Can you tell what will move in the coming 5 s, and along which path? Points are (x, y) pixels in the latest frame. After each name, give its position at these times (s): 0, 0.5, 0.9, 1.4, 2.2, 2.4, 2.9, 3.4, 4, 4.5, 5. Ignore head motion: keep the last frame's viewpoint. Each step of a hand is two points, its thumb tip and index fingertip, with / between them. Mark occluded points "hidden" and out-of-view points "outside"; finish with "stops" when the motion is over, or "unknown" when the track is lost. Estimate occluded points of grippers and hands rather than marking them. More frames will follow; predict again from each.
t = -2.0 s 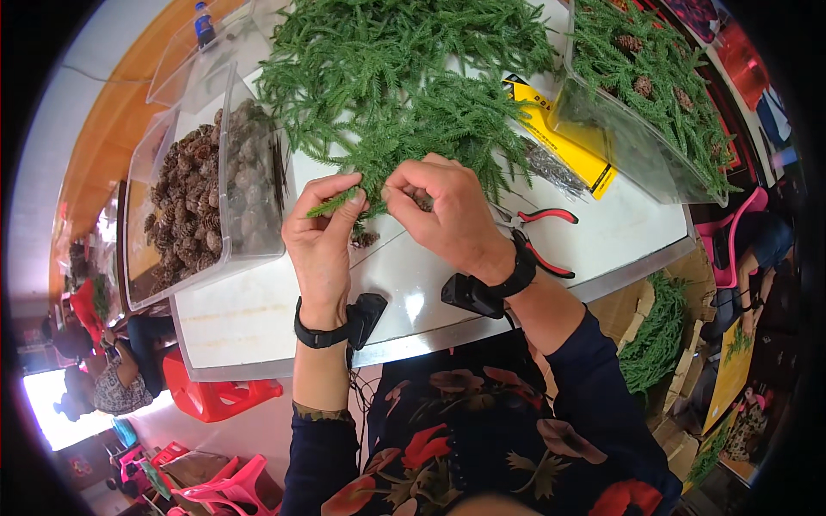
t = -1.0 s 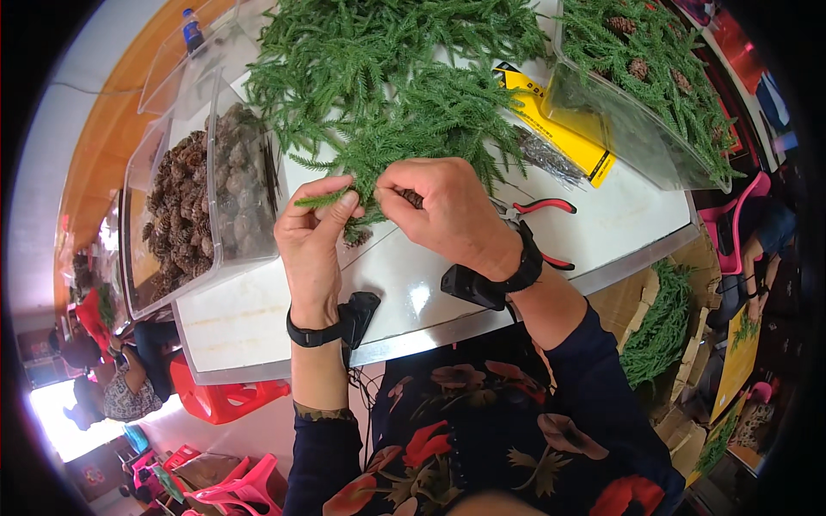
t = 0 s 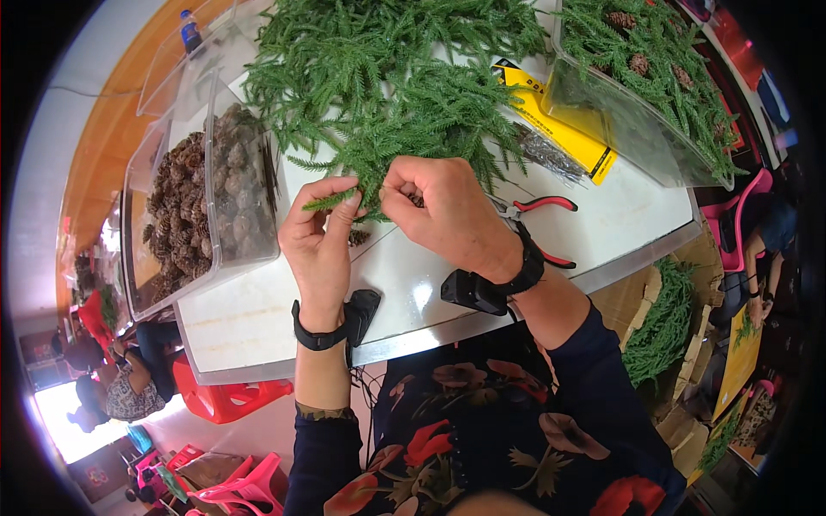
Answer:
green artificial pine sprig: (361, 192) (362, 192) (355, 198) (356, 200) (345, 194) (350, 190) (353, 193) (339, 213) (336, 248) (353, 296) (408, 313)
small brown pine cone with wire: (414, 199) (411, 198) (411, 203) (409, 202) (395, 192) (388, 194) (393, 205) hidden hidden (374, 308) (411, 333)
left hand: (355, 198)/(350, 180) (355, 198)/(348, 181) (353, 200)/(337, 185) (358, 204)/(342, 191) (336, 193)/(327, 184) (345, 198)/(336, 188) (353, 198)/(342, 189) (344, 197)/(334, 186) (341, 236)/(340, 231) (354, 285)/(356, 278) (404, 301)/(408, 296)
right hand: (389, 194)/(398, 196) (388, 191)/(396, 192) (384, 200)/(393, 199) (385, 201)/(394, 199) (375, 206)/(378, 179) (369, 205)/(376, 181) (369, 202)/(392, 200) (367, 214)/(391, 219) (365, 252)/(375, 256) (355, 267)/(349, 255) (412, 280)/(404, 278)

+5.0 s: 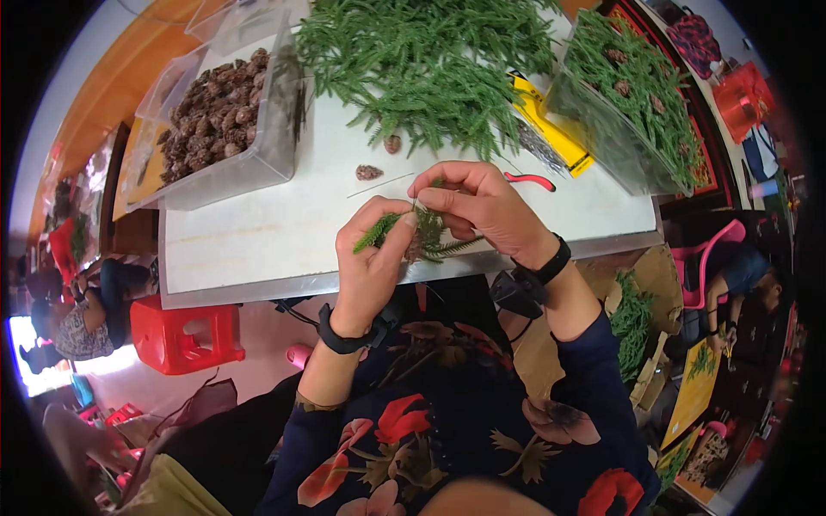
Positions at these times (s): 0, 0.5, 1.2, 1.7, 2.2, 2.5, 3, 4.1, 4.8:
green artificial pine sprig: (413, 230) (450, 260) (452, 278) (436, 287) (441, 290) (441, 310) (433, 300) (397, 270) (426, 297)
small brown pine cone with wire: (412, 249) (436, 273) (440, 295) hidden hidden hidden hidden hidden hidden
left hand: (411, 221)/(415, 218) (438, 240)/(446, 241) (447, 263)/(451, 263) (446, 275)/(443, 266) (438, 270)/(444, 266) (446, 287)/(450, 287) (450, 286)/(442, 289) (416, 264)/(415, 260) (429, 276)/(431, 278)
right hand: (426, 196)/(418, 197) (459, 230)/(455, 230) (473, 256)/(467, 247) (463, 268)/(463, 261) (470, 278)/(465, 270) (467, 292)/(451, 283) (469, 285)/(447, 275) (441, 259)/(437, 246) (454, 269)/(440, 262)

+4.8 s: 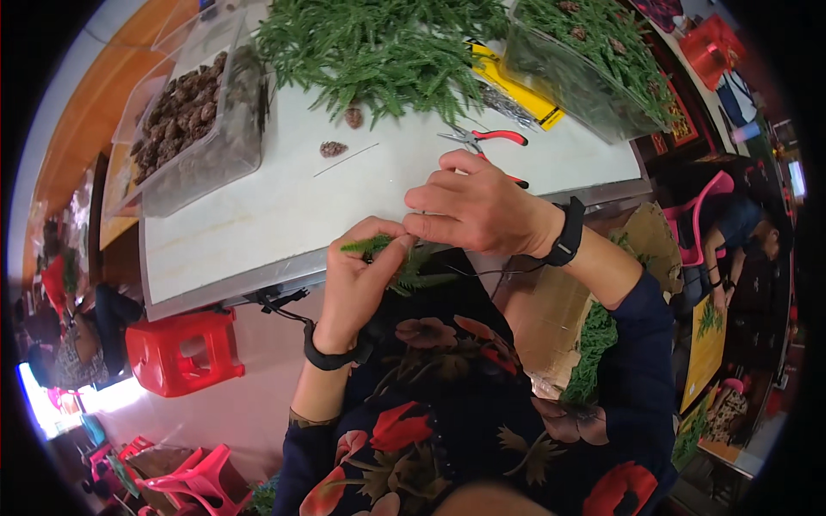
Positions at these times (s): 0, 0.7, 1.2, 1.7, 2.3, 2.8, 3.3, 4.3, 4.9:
red and black needle-nose pliers: (481, 143) (480, 140) (461, 205) (449, 222) (448, 227) (444, 215) stops
left hand: (404, 240)/(407, 242) (380, 227)/(384, 223) (386, 229)/(391, 221) (377, 232)/(382, 223) (389, 231)/(390, 225) (388, 233)/(391, 225) (392, 232)/(395, 223) (381, 233)/(385, 220) (400, 239)/(406, 224)
right hand: (430, 229)/(413, 220) (498, 166)/(493, 136) (485, 217)/(468, 191) (477, 244)/(453, 216) (477, 249)/(465, 226) (473, 229)/(453, 202) (470, 232)/(453, 207) (470, 227)/(457, 198) (476, 230)/(465, 208)

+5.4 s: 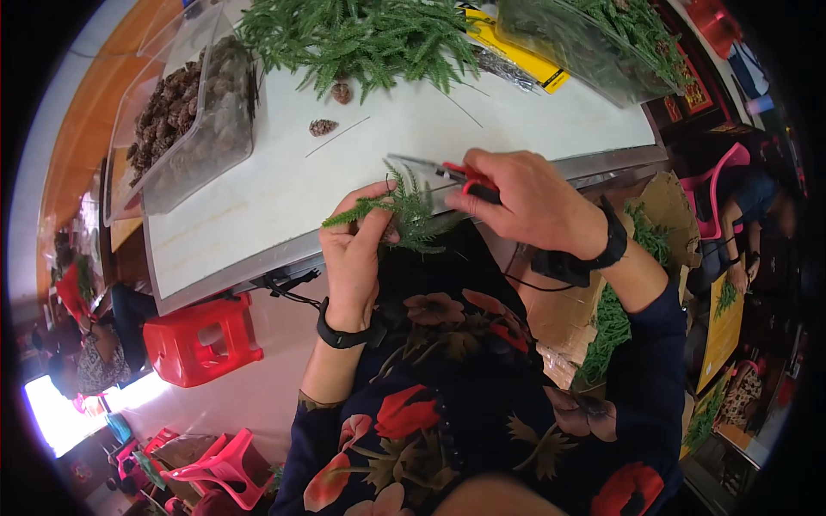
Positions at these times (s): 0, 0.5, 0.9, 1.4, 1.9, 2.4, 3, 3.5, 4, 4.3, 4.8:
green artificial pine sprig: (404, 213) (402, 215) (404, 219) (407, 223) (410, 223) (413, 222) (401, 212) (402, 226) (402, 234) (400, 234) (405, 246)
red and black needle-nose pliers: (454, 174) (445, 188) (449, 192) (453, 196) (454, 198) (452, 192) (452, 181) (448, 204) (445, 216) stops
left hand: (386, 206)/(390, 187) (379, 205)/(385, 184) (382, 209)/(390, 189) (385, 208)/(393, 193) (386, 208)/(393, 192) (389, 206)/(398, 193) (378, 200)/(386, 181) (385, 206)/(393, 198) (381, 211)/(390, 205) (377, 211)/(390, 203) (376, 211)/(398, 206)
right hand: (456, 207)/(478, 184) (453, 221)/(467, 190) (451, 224)/(470, 197) (456, 226)/(474, 200) (456, 229)/(474, 204) (466, 215)/(474, 191) (481, 202)/(478, 175) (460, 239)/(457, 213) (452, 249)/(463, 228) (454, 238)/(465, 216) (451, 249)/(457, 224)

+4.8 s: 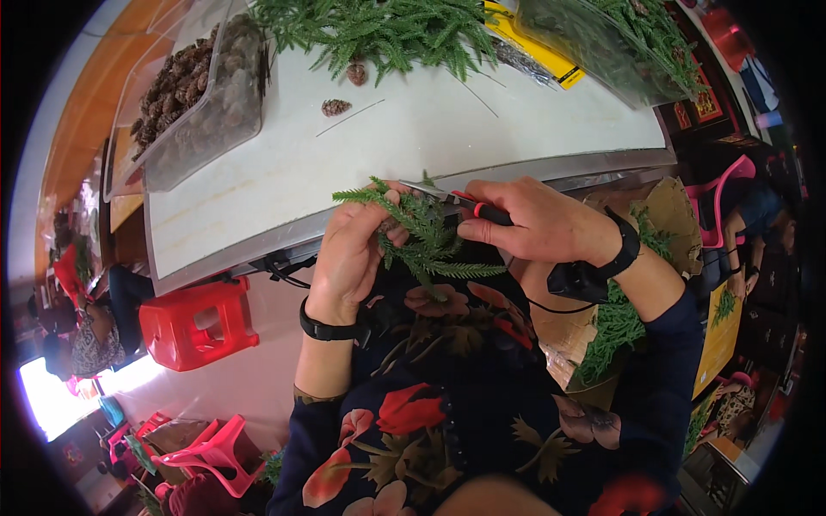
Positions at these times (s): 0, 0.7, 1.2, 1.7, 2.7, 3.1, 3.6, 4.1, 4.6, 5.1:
green artificial pine sprig: (417, 232) (420, 255) (418, 240) (414, 224) hidden hidden hidden hidden hidden hidden
red and black needle-nose pliers: (458, 200) (469, 220) (473, 207) (475, 193) (521, 51) (412, 94) (419, 98) (429, 99) stops
small brown pine cone with wire: (356, 74) (356, 74) (356, 74) (356, 74) (356, 74) (356, 74) (356, 74) (351, 81) (357, 93) (463, 23)
left hand: (389, 194)/(411, 192) (398, 199)/(434, 194) (392, 195)/(433, 183) (405, 214)/(398, 170) (371, 193)/(364, 175) (295, 189)/(288, 171) (340, 122)/(338, 104) (346, 84)/(334, 85) (347, 92)/(350, 92) (397, 42)/(380, 31)
right hand: (464, 238)/(470, 213) (472, 253)/(466, 234) (472, 238)/(466, 223) (466, 223)/(466, 210) (525, 77)/(526, 52) (430, 126)/(427, 91) (426, 131)/(424, 91) (399, 84)/(402, 52) (365, 75)/(355, 72) (467, 5)/(447, 12)

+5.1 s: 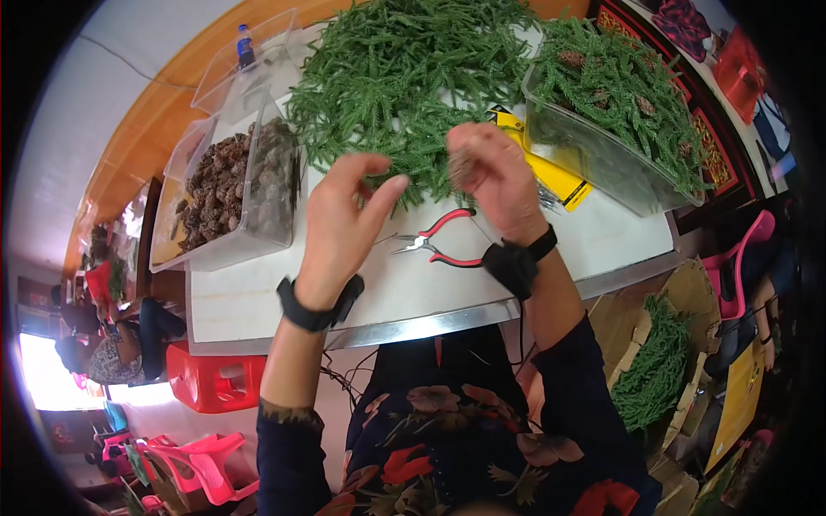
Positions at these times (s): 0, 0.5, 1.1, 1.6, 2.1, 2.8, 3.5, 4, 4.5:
small brown pine cone with wire: (461, 168) (506, 140) (437, 184) (444, 196) (413, 192) (390, 239) (397, 292) (407, 304) (397, 314)
green artificial pine sprig: hidden (425, 111) (404, 151) (391, 173) (379, 164) (355, 205) (375, 258) (368, 270) (368, 275)
left hand: (402, 185)/(389, 169) (401, 117)/(396, 104) (358, 164)/(366, 155) (378, 189)/(374, 155) (357, 180)/(363, 163) (330, 218)/(329, 196) (347, 271)/(346, 249) (340, 274)/(343, 261) (345, 279)/(347, 267)
right hand: (465, 144)/(448, 150) (527, 118)/(514, 126) (450, 161)/(442, 168) (446, 170)/(437, 180) (424, 177)/(420, 187) (408, 214)/(403, 216) (398, 277)/(401, 278) (407, 280)/(409, 286) (402, 301)/(398, 297)

